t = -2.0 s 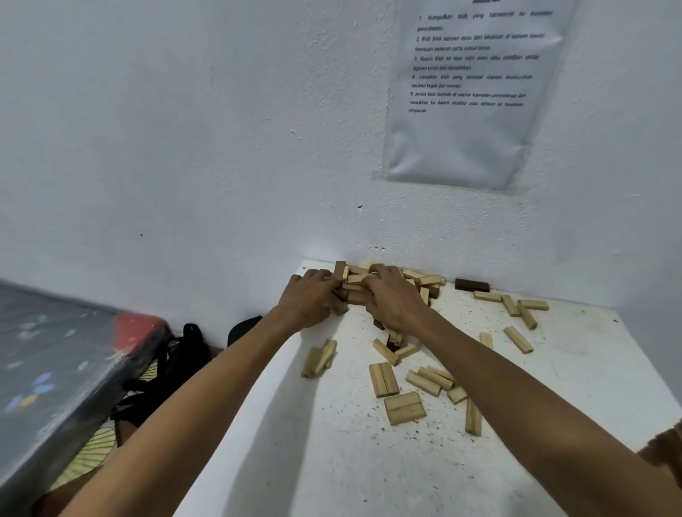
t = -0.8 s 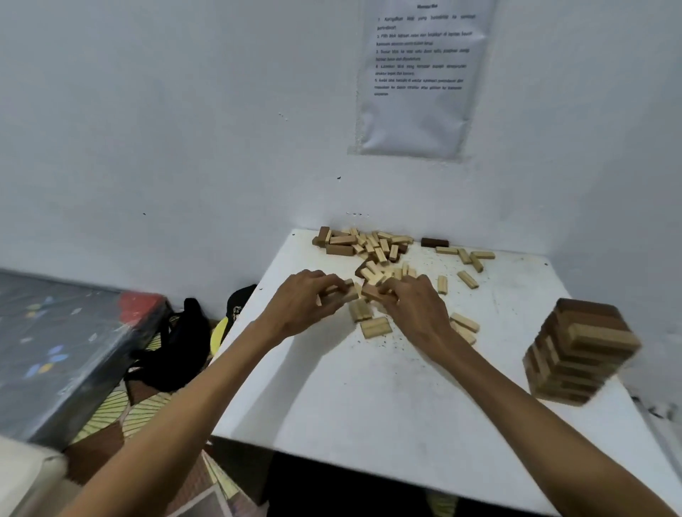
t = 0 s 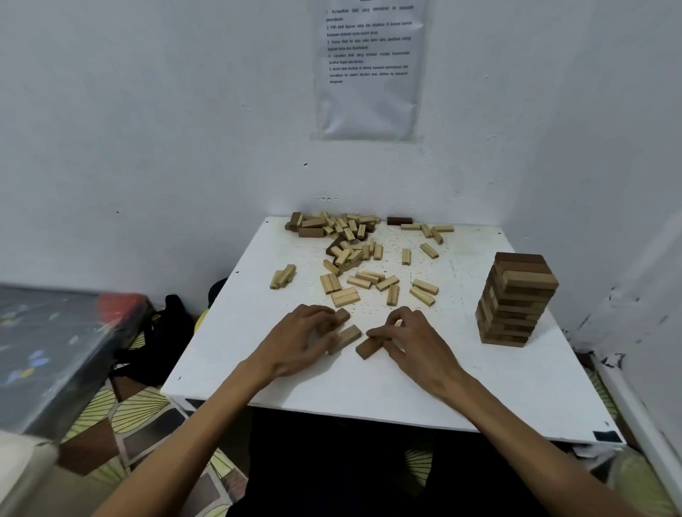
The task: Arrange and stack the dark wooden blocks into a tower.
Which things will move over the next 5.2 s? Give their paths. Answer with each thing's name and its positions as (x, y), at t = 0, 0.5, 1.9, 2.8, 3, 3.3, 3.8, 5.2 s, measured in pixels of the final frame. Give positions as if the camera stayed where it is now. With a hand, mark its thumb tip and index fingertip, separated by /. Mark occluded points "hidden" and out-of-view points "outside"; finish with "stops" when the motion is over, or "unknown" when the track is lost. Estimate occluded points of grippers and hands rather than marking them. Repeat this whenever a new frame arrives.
brown wooden block: (337, 319) (345, 340) (359, 295) (505, 246) (514, 255) (517, 258) (517, 259) (511, 263)
light brown wooden block: (345, 339) (358, 342) (374, 297) (525, 248) (534, 256) (537, 259) (536, 260) (532, 263)
reddish brown wooden block: (371, 345) (371, 347) (389, 296) (541, 249) (550, 257) (554, 260) (552, 261) (546, 265)
left hand: (333, 332)/(339, 320) (350, 360)/(349, 335) (368, 314)/(369, 290) (525, 264)/(517, 241) (536, 270)/(527, 250) (532, 275)/(521, 237) (536, 277)/(519, 235) (518, 292)/(493, 241)
right hand: (388, 342)/(370, 329) (370, 367)/(375, 319) (383, 311)/(380, 285) (531, 260)/(526, 234) (539, 269)/(534, 242) (548, 273)/(539, 245) (551, 274)/(536, 241) (558, 292)/(543, 239)

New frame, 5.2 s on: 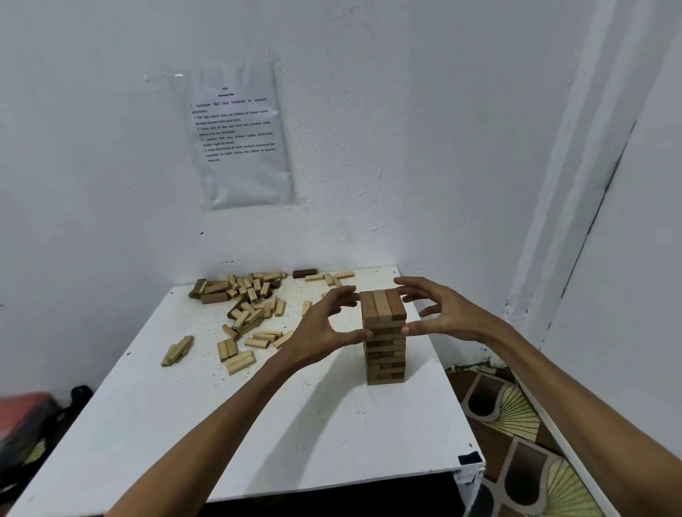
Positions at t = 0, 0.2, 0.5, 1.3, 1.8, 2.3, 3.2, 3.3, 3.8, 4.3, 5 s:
left hand: (373, 334)/(355, 288) (372, 335)/(357, 289) (376, 331)/(360, 288) (380, 320)/(361, 280) (383, 321)/(367, 280) (384, 320)/(368, 279) (383, 323)/(363, 278) (377, 312)/(359, 278) (319, 268)/(324, 253) (239, 301)/(242, 285) (212, 315)/(220, 304)
right hand: (403, 329)/(395, 280) (400, 320)/(392, 277) (390, 315)/(382, 279) (398, 323)/(392, 277) (395, 320)/(389, 279) (394, 319)/(389, 279) (395, 321)/(389, 280) (397, 306)/(392, 275) (357, 275)/(356, 248) (281, 290)/(282, 263) (257, 315)/(231, 307)

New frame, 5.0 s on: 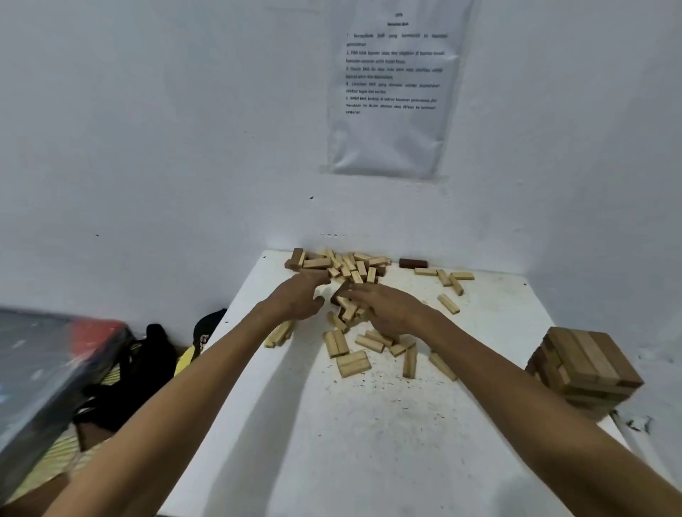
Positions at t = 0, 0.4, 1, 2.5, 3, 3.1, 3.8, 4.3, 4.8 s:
dark brown wooden block: (341, 292) (337, 292) (347, 297) (367, 416) (356, 404) (355, 397) (355, 404) (365, 396) (366, 396)
dark brown wooden block: hidden (348, 307) (354, 304) (379, 421) (372, 421) (372, 421) (366, 411) (364, 404) (364, 404)
dark brown wooden block: hidden hidden (369, 277) (416, 413) (408, 446) (398, 447) (372, 425) (367, 419) (367, 418)
left hand: (318, 298)/(325, 284) (328, 297)/(329, 294) (358, 306)/(349, 296) (377, 421)/(380, 398) (350, 407)/(365, 393) (340, 399)/(362, 386) (370, 446)/(351, 379) (360, 437)/(348, 390) (357, 436)/(347, 396)
right hand: (372, 310)/(341, 292) (379, 302)/(374, 298) (373, 283)/(368, 278) (431, 425)/(423, 406) (428, 450)/(409, 427) (417, 449)/(399, 427) (381, 429)/(376, 378) (377, 433)/(370, 381) (376, 432)/(370, 382)

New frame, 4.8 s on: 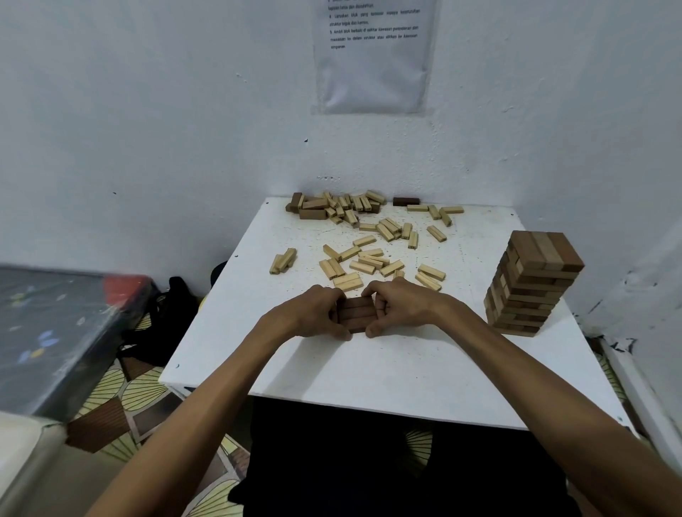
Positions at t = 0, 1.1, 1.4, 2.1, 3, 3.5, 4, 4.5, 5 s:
dark brown wooden block: (357, 303) (357, 306) (371, 277) (503, 210) (546, 229) stops
dark brown wooden block: (357, 312) (358, 316) (372, 287) (508, 220) (552, 239) stops
dark brown wooden block: (359, 323) (359, 326) (374, 296) (510, 231) (557, 253) stops
left hand: (350, 335)/(342, 308) (351, 333)/(344, 313) (362, 307)/(357, 286) (496, 239)/(489, 217) (541, 255)/(536, 232) (546, 257)/(535, 232) (546, 259)/(534, 235) (546, 259)/(530, 226) (526, 218)/(508, 202)
right hand: (366, 331)/(362, 296) (369, 331)/(365, 311) (383, 303)/(376, 284) (527, 237)/(515, 214) (575, 258)/(561, 233) (576, 258)/(563, 232) (572, 259)/(559, 234) (581, 264)/(553, 216) (576, 227)/(555, 199)

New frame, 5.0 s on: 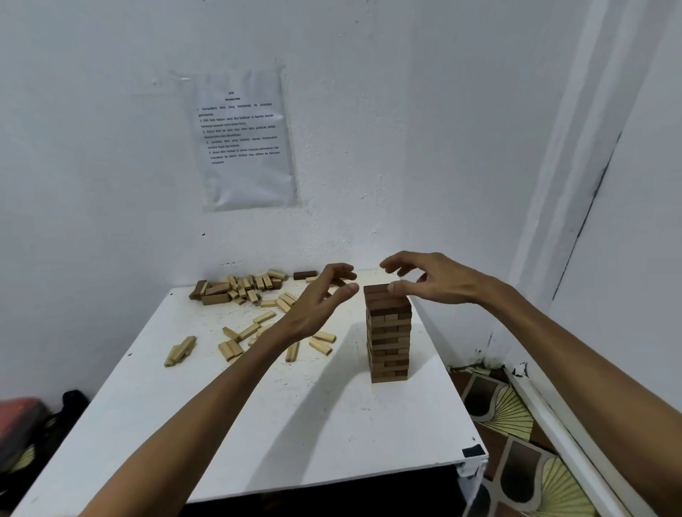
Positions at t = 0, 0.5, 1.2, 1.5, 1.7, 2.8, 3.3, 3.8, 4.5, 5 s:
medium brown wooden block: (199, 288) (199, 288) (199, 288) (199, 288) (197, 287) (206, 371) (223, 399) (223, 387) (242, 387) (244, 415)
tan wooden block: (217, 289) (217, 289) (217, 289) (217, 289) (212, 292) (245, 370) (251, 391) (253, 386) (251, 393) (256, 400)
brown wooden block: (215, 298) (215, 298) (215, 298) (211, 299) (213, 300) (243, 380) (252, 403) (259, 400) (261, 400) (270, 394)
left hand: (356, 283)/(353, 271) (274, 302)/(280, 291) (178, 311)/(183, 298) (187, 296)/(190, 286) (197, 288)/(197, 277) (207, 384)/(208, 362) (221, 413)/(232, 388) (222, 396)/(230, 386) (254, 413)/(248, 372) (241, 431)/(238, 373)
right hand: (388, 286)/(382, 265) (318, 290)/(309, 274) (217, 307)/(219, 288) (211, 304)/(208, 286) (209, 299)/(208, 283) (239, 383)/(238, 365) (254, 396)/(256, 392) (258, 406)/(259, 388) (259, 407)/(267, 364) (265, 424)/(262, 365)

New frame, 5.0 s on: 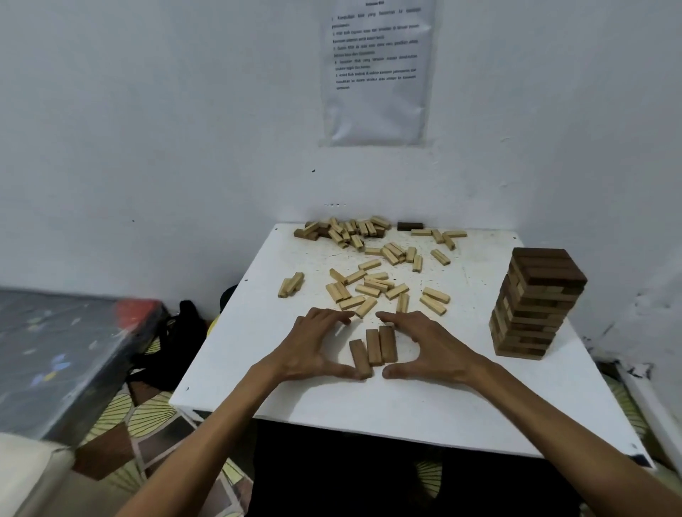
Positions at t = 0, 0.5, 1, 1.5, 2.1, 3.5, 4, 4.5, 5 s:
medium brown wooden block: (360, 358) (362, 350) (359, 335) (388, 274) (503, 246) (534, 254) stops
tan wooden block: (374, 346) (375, 348) (372, 334) (404, 272) (523, 247) (552, 255) stops
brown wooden block: (388, 343) (388, 347) (386, 334) (422, 271) (540, 246) (571, 256) stops
left hand: (361, 373)/(353, 316) (371, 370)/(366, 333) (367, 352)/(367, 323) (399, 288)/(393, 265) (526, 259)/(513, 237) (556, 253)/(527, 224) (540, 268)/(532, 242) (539, 269)/(530, 245) (545, 271)/(522, 233)
right hand: (384, 372)/(379, 313) (379, 365)/(372, 330) (379, 349)/(372, 322) (411, 285)/(405, 259) (532, 258)/(525, 235) (570, 275)/(550, 224) (579, 276)/(555, 242) (578, 274)/(554, 246) (577, 278)/(554, 236)

